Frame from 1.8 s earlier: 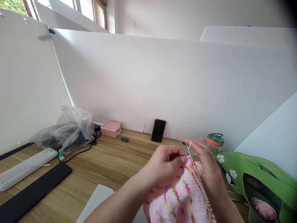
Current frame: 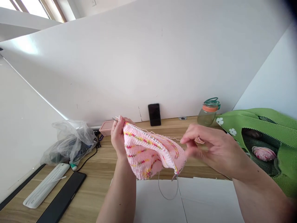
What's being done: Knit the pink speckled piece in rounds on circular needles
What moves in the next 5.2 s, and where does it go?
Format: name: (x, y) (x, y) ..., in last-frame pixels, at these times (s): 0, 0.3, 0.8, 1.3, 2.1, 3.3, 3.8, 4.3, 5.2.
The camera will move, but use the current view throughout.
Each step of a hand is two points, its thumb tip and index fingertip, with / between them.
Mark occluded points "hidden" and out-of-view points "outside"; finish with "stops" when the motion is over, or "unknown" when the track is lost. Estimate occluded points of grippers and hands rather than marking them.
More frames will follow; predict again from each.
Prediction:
pink speckled knitting on circular needles: (151, 152) (148, 148) (162, 150) (160, 170) (160, 165) (175, 174) (189, 170) (213, 164) (183, 163)
left hand: (123, 115)/(125, 126) (124, 116)/(122, 130) (152, 120)/(149, 133) (140, 128)/(144, 139) (142, 120)/(148, 132) (168, 130)/(164, 137) (179, 139)/(179, 143) (171, 136)/(177, 141) (168, 134)/(177, 130)
right hand: (184, 151)/(185, 147) (177, 160)/(175, 165) (204, 146)/(203, 144) (187, 147)/(186, 153) (170, 145)/(164, 144) (178, 148)/(174, 144) (189, 133)/(176, 124) (233, 135)/(229, 133) (190, 133)/(189, 134)

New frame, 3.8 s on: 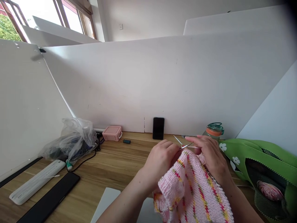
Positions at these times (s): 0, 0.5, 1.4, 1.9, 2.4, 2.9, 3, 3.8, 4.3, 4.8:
pink speckled knitting on circular needles: (193, 189) (217, 186) (187, 180) (189, 180) (186, 185) (184, 180) (184, 182) (187, 185) (184, 183) (187, 181)
left hand: (184, 156)/(184, 160) (178, 151)/(182, 158) (175, 149)/(185, 146) (169, 139)/(170, 136) (184, 150)/(182, 152) (169, 138)/(169, 138) (170, 139)/(170, 138) (183, 148)/(180, 150) (174, 142)/(172, 141) (173, 139)/(171, 139)
right hand: (194, 151)/(184, 141) (237, 161)/(233, 157) (195, 151)/(195, 153) (194, 153)/(181, 155) (187, 155)/(180, 144) (190, 156)/(175, 147) (188, 158)/(175, 149) (186, 156)/(179, 147) (191, 156)/(178, 152) unknown

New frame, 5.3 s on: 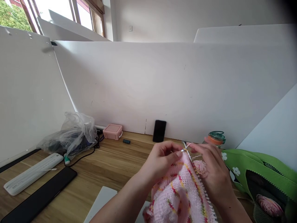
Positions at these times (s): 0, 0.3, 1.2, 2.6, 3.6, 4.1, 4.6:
pink speckled knitting on circular needles: (181, 192) (190, 189) (195, 188) (194, 187) (196, 189) (195, 187) (193, 187)
left hand: (188, 153)/(184, 151) (177, 145)/(175, 145) (181, 146)/(179, 147) (182, 145)/(180, 147) (189, 154)/(188, 153) (185, 150)/(182, 147) (184, 148)/(180, 149)
right hand: (191, 162)/(187, 147) (197, 161)/(185, 159) unknown

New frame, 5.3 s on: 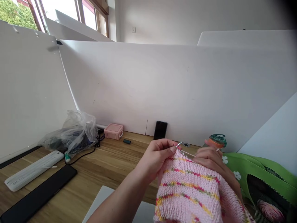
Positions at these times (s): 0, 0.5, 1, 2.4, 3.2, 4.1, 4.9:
pink speckled knitting on circular needles: (195, 191) (195, 189) (189, 197) (189, 197) (183, 196) (170, 170) (167, 179)
left hand: (183, 149)/(181, 150) (182, 147)/(180, 145) (196, 161)/(192, 163) (192, 158)/(183, 163) (187, 160)/(180, 159) (165, 138)/(162, 146) (173, 143)/(183, 141)
right hand: (202, 164)/(193, 166) (208, 164)/(193, 163) (191, 162)/(185, 147) (194, 165)/(193, 173) (194, 173)/(184, 177) (210, 156)/(198, 158) (169, 152)/(164, 157)

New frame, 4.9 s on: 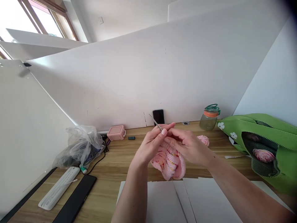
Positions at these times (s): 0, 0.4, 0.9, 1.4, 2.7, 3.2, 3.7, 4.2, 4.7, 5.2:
pink speckled knitting on circular needles: (168, 161) (164, 168) (157, 167) (158, 160) (161, 143) (172, 141) (196, 144) (200, 153) (211, 153) (206, 184)
left hand: (166, 130)/(175, 125) (152, 124)/(163, 125) (137, 119)/(143, 124) (133, 118)/(141, 116) (145, 120)/(150, 121) (152, 122)/(152, 122) (162, 126)/(164, 119) (169, 131)/(170, 126) (164, 131)/(169, 137) (114, 118)/(121, 118)
right hand: (165, 138)/(163, 143) (163, 151)/(172, 161) (174, 155)/(175, 151) (163, 153)/(166, 159) (167, 180)/(174, 153) (202, 144)/(199, 149) (245, 142)/(247, 152) (226, 157)/(236, 152) (234, 141)/(231, 139) unknown

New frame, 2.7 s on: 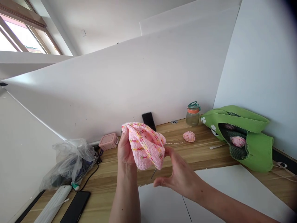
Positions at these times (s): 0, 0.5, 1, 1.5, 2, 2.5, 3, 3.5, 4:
pink speckled knitting on circular needles: (146, 146) (154, 143) (172, 142) (179, 149) (186, 148) (190, 177) (194, 199) (193, 192) (193, 154)
left hand: (129, 126)/(134, 127) (135, 128)/(136, 127) (144, 130)/(146, 123) (151, 133)/(153, 129) (148, 134)/(155, 139) (102, 128)/(109, 127) (92, 132)/(99, 128) outside (161, 177)/(156, 142)
right hand: (153, 180)/(159, 153) (178, 141)/(179, 146) (203, 134)/(210, 143) (196, 150)/(205, 144) (191, 135)/(197, 133) unknown

